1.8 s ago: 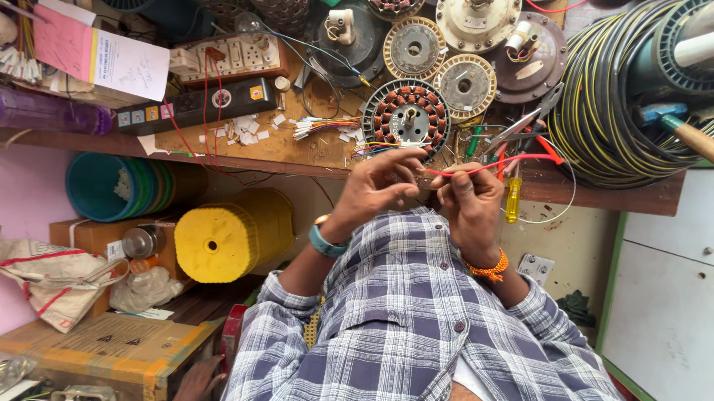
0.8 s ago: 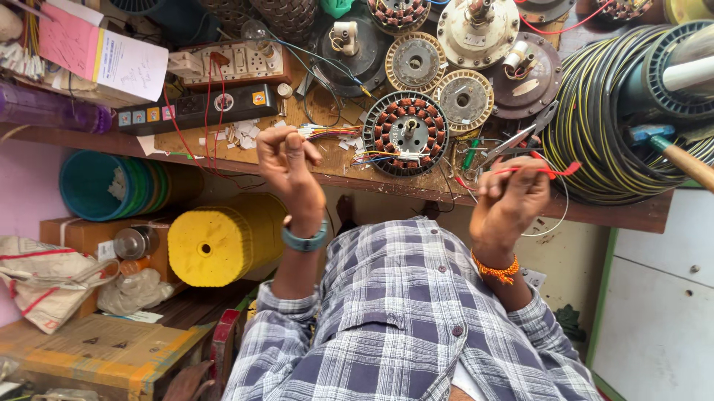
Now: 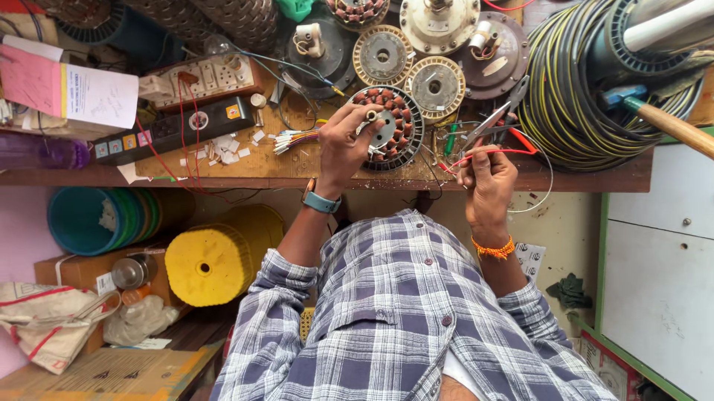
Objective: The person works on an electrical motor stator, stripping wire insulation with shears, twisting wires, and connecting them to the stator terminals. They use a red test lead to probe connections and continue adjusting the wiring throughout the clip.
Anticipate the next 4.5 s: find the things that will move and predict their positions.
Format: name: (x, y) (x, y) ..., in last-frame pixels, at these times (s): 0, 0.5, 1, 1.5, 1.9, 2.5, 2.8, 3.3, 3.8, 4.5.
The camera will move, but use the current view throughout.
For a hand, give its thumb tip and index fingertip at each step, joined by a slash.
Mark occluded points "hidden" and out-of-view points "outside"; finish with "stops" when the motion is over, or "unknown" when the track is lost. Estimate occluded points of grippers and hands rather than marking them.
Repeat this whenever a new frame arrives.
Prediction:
short red wire: (491, 150) (488, 149) (496, 149) (501, 150) (495, 158) (447, 163) (445, 163) (494, 129) (467, 97) (439, 90)
left hand: (382, 124)/(379, 108) (390, 137)/(386, 120) (400, 161)/(390, 138) (394, 162)/(393, 138) (378, 187)/(377, 172) (389, 187)/(388, 181) (387, 189)/(380, 197) (327, 168)/(332, 176) (360, 162)/(368, 161) (359, 163)/(360, 160)
right hand: (481, 153)/(471, 159) (476, 148)/(466, 154) (489, 147)/(479, 152) (498, 147)/(490, 152) (481, 158)/(469, 164) (418, 171)/(414, 168) (428, 162)/(427, 160) (486, 128)/(480, 138) (447, 101)/(453, 97) (425, 88)/(439, 83)

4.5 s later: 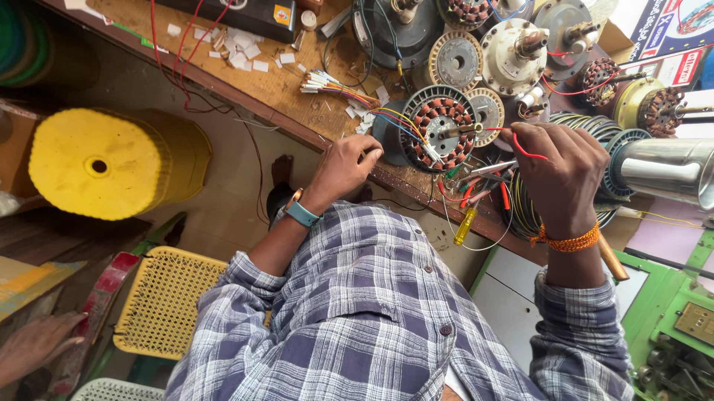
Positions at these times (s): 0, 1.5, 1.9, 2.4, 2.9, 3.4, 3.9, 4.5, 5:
short red wire: (515, 139) (452, 157) (463, 149) (476, 139) (491, 127) (484, 135) (502, 119) (504, 132) (480, 131)
left hand: (378, 151)/(378, 149) (387, 153)/(386, 150) (393, 158)/(392, 155) (395, 158)/(395, 156) (401, 154)/(400, 151) (393, 153)/(389, 151) (391, 149)/(385, 150) (433, 143)/(431, 130) (426, 140)/(429, 133)
right hand: (504, 130)/(519, 134) (452, 155)/(455, 144) (457, 141)/(459, 134) (472, 127)/(474, 120) (491, 127)/(487, 115) (468, 131)/(477, 119) (482, 125)/(493, 121) (481, 130)/(484, 135) (462, 126)/(476, 133)

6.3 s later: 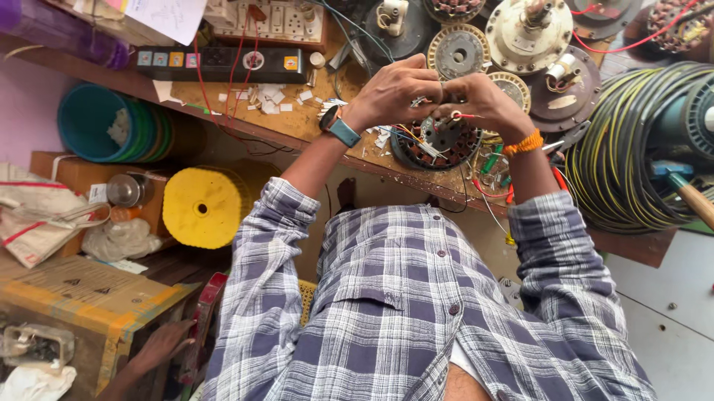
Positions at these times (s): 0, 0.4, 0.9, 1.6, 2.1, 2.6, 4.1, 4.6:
copper-wound motor stator with shaft and coloured leads: (436, 128) (450, 110) (443, 118) stops
left hand: (436, 102)/(431, 96) (376, 84)/(393, 91) (439, 79)/(441, 86) (449, 108)/(457, 105) (453, 110)/(457, 104) (456, 106)/(462, 100) (442, 113)/(472, 101) (434, 107)/(451, 96)
right hand: (437, 114)/(434, 105) (472, 110)/(472, 109) (458, 112)/(464, 108) (463, 112)/(467, 110) (479, 106)/(476, 105) (470, 103)/(474, 105) (490, 89)/(487, 112) (479, 126)/(484, 103)

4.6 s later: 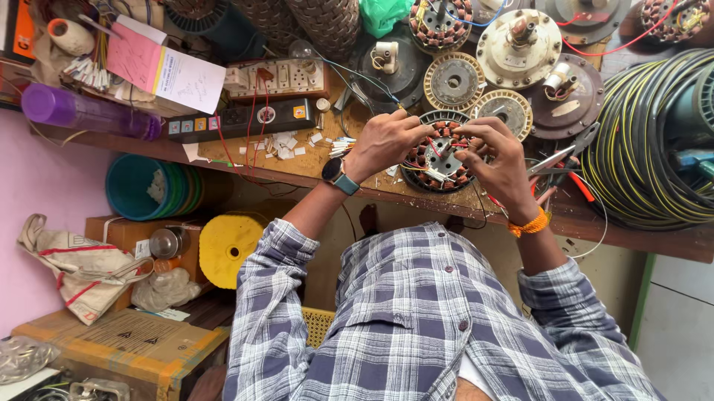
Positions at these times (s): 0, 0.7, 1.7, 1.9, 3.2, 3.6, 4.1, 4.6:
short red wire: (452, 146) (428, 150) (431, 134) (440, 124) (448, 107) (455, 101) (630, 171) (591, 198)
left hand: (418, 142)/(430, 131) (413, 138)/(420, 133) (424, 156)/(423, 153) (426, 158)/(419, 157) (423, 157)/(413, 163) (418, 162)/(406, 163) (421, 163)/(409, 162) (258, 142)/(238, 119)
right hand: (459, 155)/(459, 134) (461, 131)/(461, 134) (431, 138)/(435, 134) (440, 128)/(447, 126) (445, 107)/(449, 114) (453, 102)/(457, 113) (579, 83)/(577, 88) (602, 182)/(600, 184)

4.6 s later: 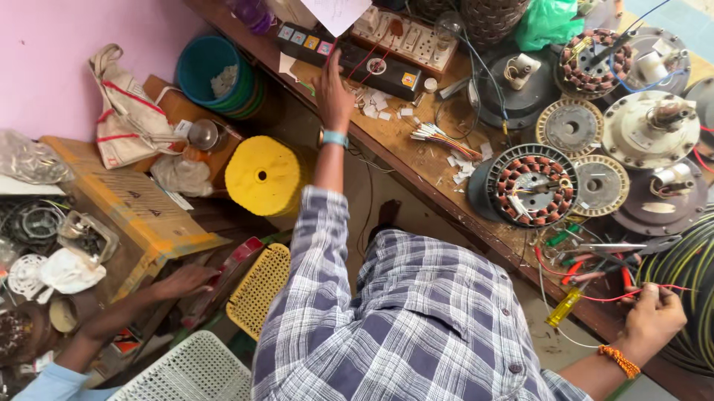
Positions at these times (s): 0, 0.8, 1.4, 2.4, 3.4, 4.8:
short red wire: (636, 293) (592, 322) (637, 212) (637, 206) stops
left hand: (344, 81)/(340, 49) (371, 73)/(367, 45) (556, 193)/(577, 190) (560, 189)/(580, 175) (565, 188)/(582, 179) (562, 181)/(566, 174)
right hand: (650, 283)/(645, 284) (647, 293)/(642, 293) (633, 249)/(631, 240) (511, 204)/(531, 197) (570, 190)/(582, 181) (558, 187)/(561, 182)

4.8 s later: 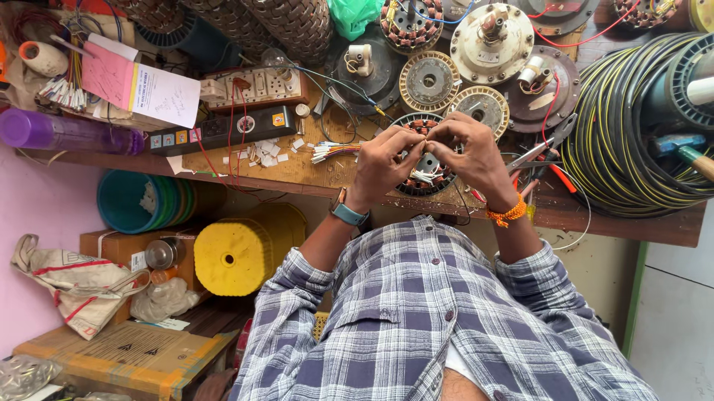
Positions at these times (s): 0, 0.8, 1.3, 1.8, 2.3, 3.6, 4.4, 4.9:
long red test lead: (218, 176) (218, 176) (218, 176) (218, 176) (218, 176) (265, 204) (250, 253) (239, 217)
left hand: (423, 145)/(421, 138) (401, 121)/(405, 121) (413, 146)/(406, 145) (382, 142)/(388, 150) (233, 221)/(248, 224) (317, 216)/(327, 214) (219, 221)/(231, 214) (242, 195)/(250, 195)
right hand: (432, 148)/(433, 142) (429, 143)/(429, 144) (433, 137)/(428, 141) (417, 147)/(412, 152) (418, 171)/(418, 176) (398, 262)/(396, 265) (517, 314)/(496, 304) (484, 323)/(467, 320)

